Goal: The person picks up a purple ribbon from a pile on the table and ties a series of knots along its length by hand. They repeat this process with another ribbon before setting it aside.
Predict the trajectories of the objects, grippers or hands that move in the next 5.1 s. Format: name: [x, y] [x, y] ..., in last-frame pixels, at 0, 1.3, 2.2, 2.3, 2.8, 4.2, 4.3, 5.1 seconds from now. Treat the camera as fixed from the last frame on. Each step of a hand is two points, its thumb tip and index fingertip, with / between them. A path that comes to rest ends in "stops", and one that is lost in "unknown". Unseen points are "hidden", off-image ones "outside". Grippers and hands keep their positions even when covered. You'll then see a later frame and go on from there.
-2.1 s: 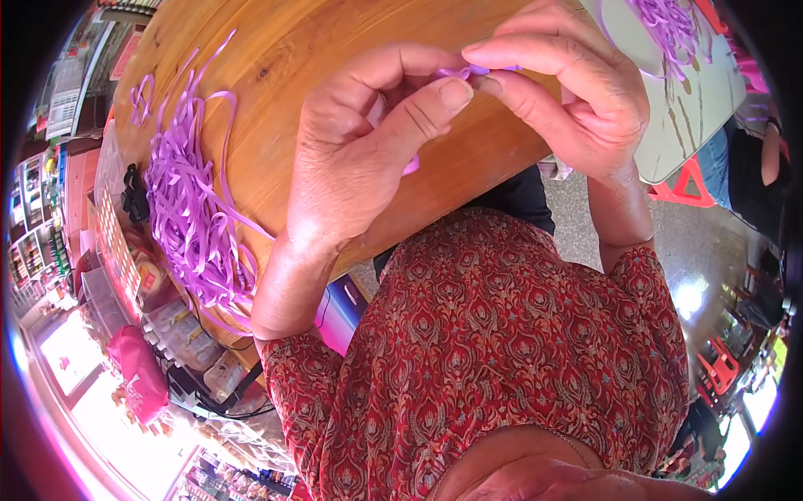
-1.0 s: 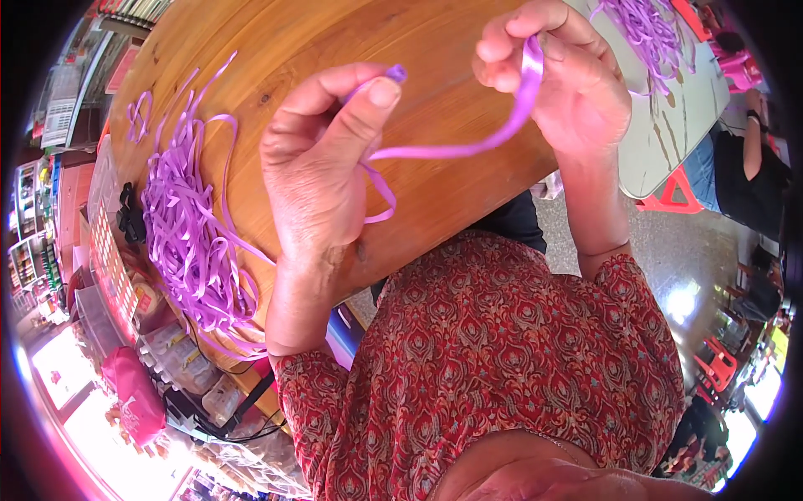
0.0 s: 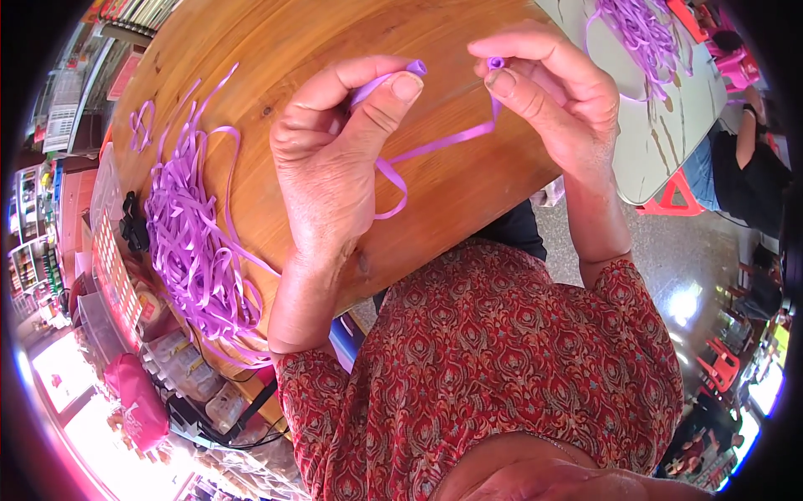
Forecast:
purple ribbon with clasp: [399, 159] [457, 102] [469, 124] [471, 122] [440, 144] [456, 96] [456, 100] [461, 112]
left hand: [408, 88]/[400, 63] [434, 119]/[434, 92] [447, 136]/[447, 116] [456, 134]/[453, 112] [435, 95]/[435, 90] [439, 104]/[436, 93] [440, 111]/[435, 94] [454, 124]/[447, 106]
right hand: [492, 81]/[477, 42] [475, 112]/[472, 84] [488, 127]/[501, 94] [487, 126]/[505, 89] [481, 115]/[470, 71] [484, 99]/[474, 73] [484, 104]/[475, 80] [481, 120]/[473, 94]

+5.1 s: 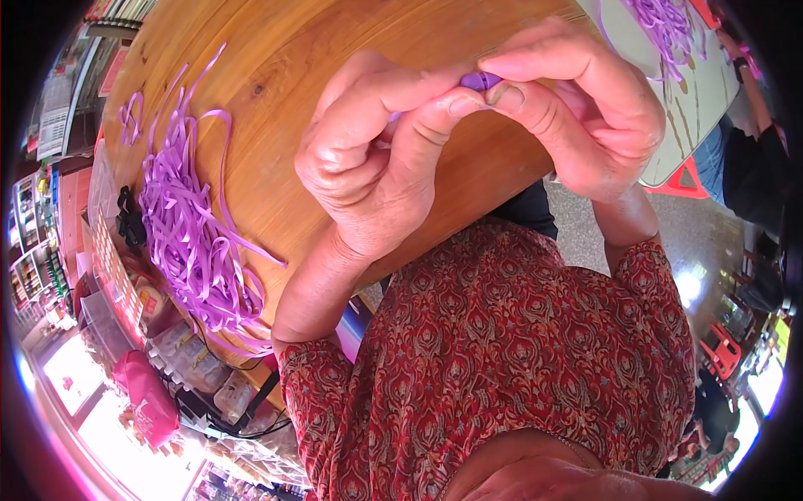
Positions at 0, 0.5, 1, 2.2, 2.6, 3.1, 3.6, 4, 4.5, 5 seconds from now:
purple ribbon with clasp: [478, 83] [470, 95] [452, 107] [567, 56] [678, 6] hidden hidden hidden hidden hidden
purple ribbon with slider bead: hidden hidden hidden hidden hidden hidden hidden [188, 237] [188, 173] [233, 125]
left hand: [470, 96]/[462, 75] [457, 105]/[454, 97] [444, 79]/[441, 62] [400, 71]/[386, 38] [397, 67]/[391, 49] [451, 87]/[447, 75] [464, 71]/[470, 39] [466, 66]/[474, 35] [461, 70]/[466, 53] [275, 26]/outside
right hand: [501, 92]/[493, 62] [495, 110]/[485, 79] [497, 96]/[459, 18] [642, 42]/[642, 14] unknown

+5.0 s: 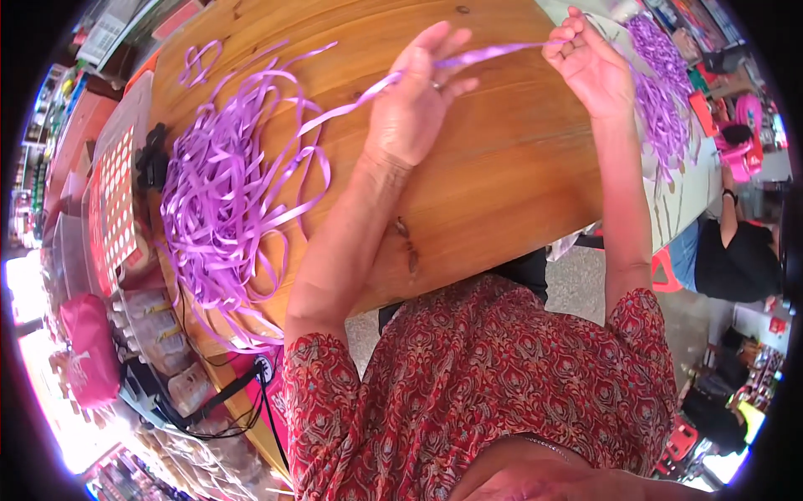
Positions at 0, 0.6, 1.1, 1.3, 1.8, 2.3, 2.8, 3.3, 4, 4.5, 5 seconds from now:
purple ribbon with slider bead: [339, 111] [446, 73] [504, 83] [532, 116] [525, 123] [510, 136] [505, 137] [498, 138] [495, 140] [487, 145] [489, 145]
left hand: [436, 54]/[450, 30] [389, 61]/[435, 77] [402, 34]/[375, 3] [481, 50]/[480, 27] [493, 39]/[492, 14] [491, 64]/[500, 63] [477, 59]/[479, 56] [466, 54]/[470, 54] [468, 59]/[468, 48] [465, 63]/[465, 58] [466, 66]/[466, 61]
right hand: [594, 23]/[581, 12] [609, 38]/[602, 30] [565, 29]/[561, 16] [521, 46]/[515, 34] [533, 66]/[528, 56] [529, 64]/[523, 54] [525, 56]/[517, 31] [503, 62]/[502, 53] [491, 60]/[473, 41] [476, 72]/[473, 51] [483, 80]/[476, 60]

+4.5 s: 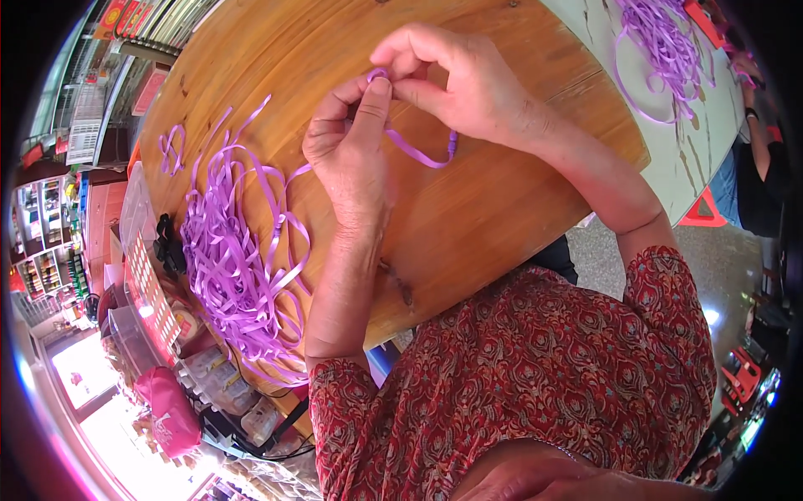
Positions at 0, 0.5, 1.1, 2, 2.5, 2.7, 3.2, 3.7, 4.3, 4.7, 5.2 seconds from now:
purple ribbon with slider bead: [438, 165] [439, 167] [447, 173] [450, 170] [459, 169] [458, 169] [456, 168] [466, 168] stops
right hand: [397, 83]/[381, 63] [407, 92]/[386, 75] [417, 87]/[394, 75] [401, 65]/[398, 62] [396, 79]/[389, 69] [399, 89]/[393, 77] [401, 71]/[399, 72] [404, 61]/[394, 74] [407, 58]/[400, 68] [404, 73]/[399, 58] [405, 66]/[402, 62]

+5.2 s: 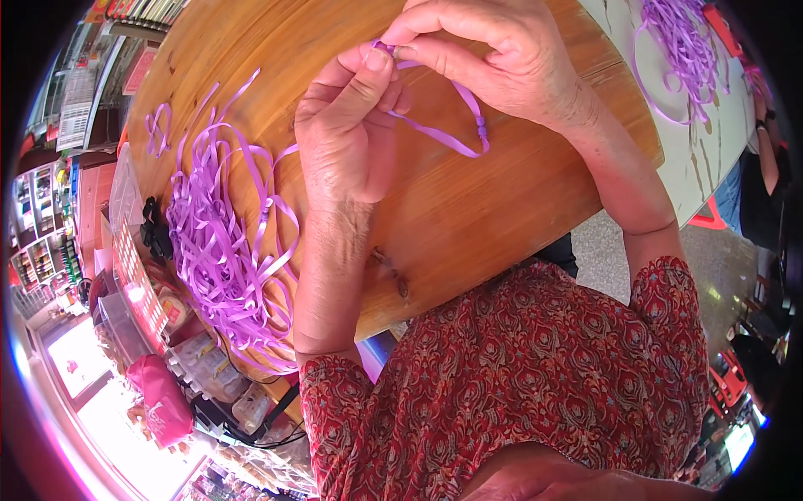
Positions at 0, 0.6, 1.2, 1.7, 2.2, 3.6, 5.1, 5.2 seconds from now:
purple ribbon with slider bead: [474, 154] [467, 152] [463, 153] [462, 154] [454, 150] [416, 112] [308, 137] [315, 126]
left hand: [365, 52]/[383, 49] [383, 57]/[389, 41] [363, 51]/[382, 48] [362, 52]/[374, 51] [368, 55]/[374, 51] [397, 47]/[419, 44] [396, 57]/[380, 18] [409, 58]/[395, 37]

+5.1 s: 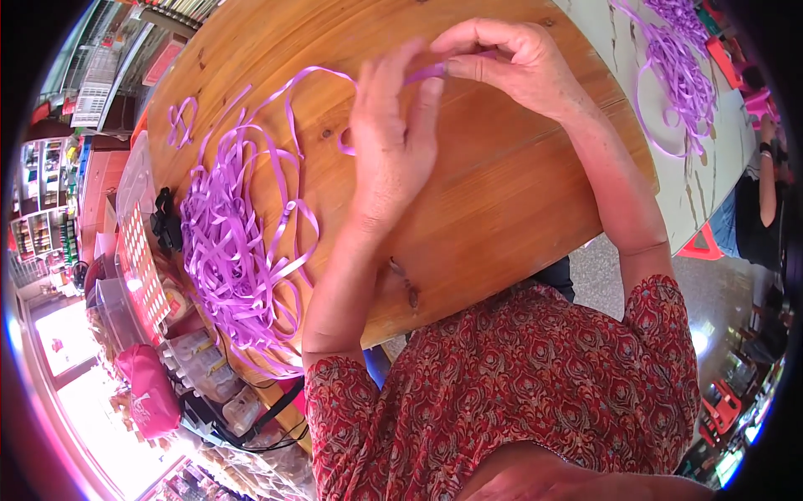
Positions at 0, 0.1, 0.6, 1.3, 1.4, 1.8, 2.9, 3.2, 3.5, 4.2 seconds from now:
purple ribbon with slider bead: [345, 145] [353, 136] [384, 100] [340, 150] [340, 150] [346, 153] [358, 94] stops
left hand: [433, 83]/[423, 47] [443, 86]/[432, 65] [419, 81]/[418, 76] [428, 80]/[430, 76] [431, 78]/[433, 72] [425, 75]/[421, 67] [421, 80]/[426, 76] [421, 84]/[423, 83] [429, 91]/[429, 90] [429, 83]/[425, 80]
right hand: [451, 65]/[436, 52] [449, 64]/[437, 51] [475, 36]/[464, 19] [467, 77]/[460, 71] [469, 90]/[459, 86] [465, 60]/[432, 46] [437, 85]/[429, 76] [450, 90]/[431, 70] [442, 80]/[444, 87] [447, 74]/[452, 65]

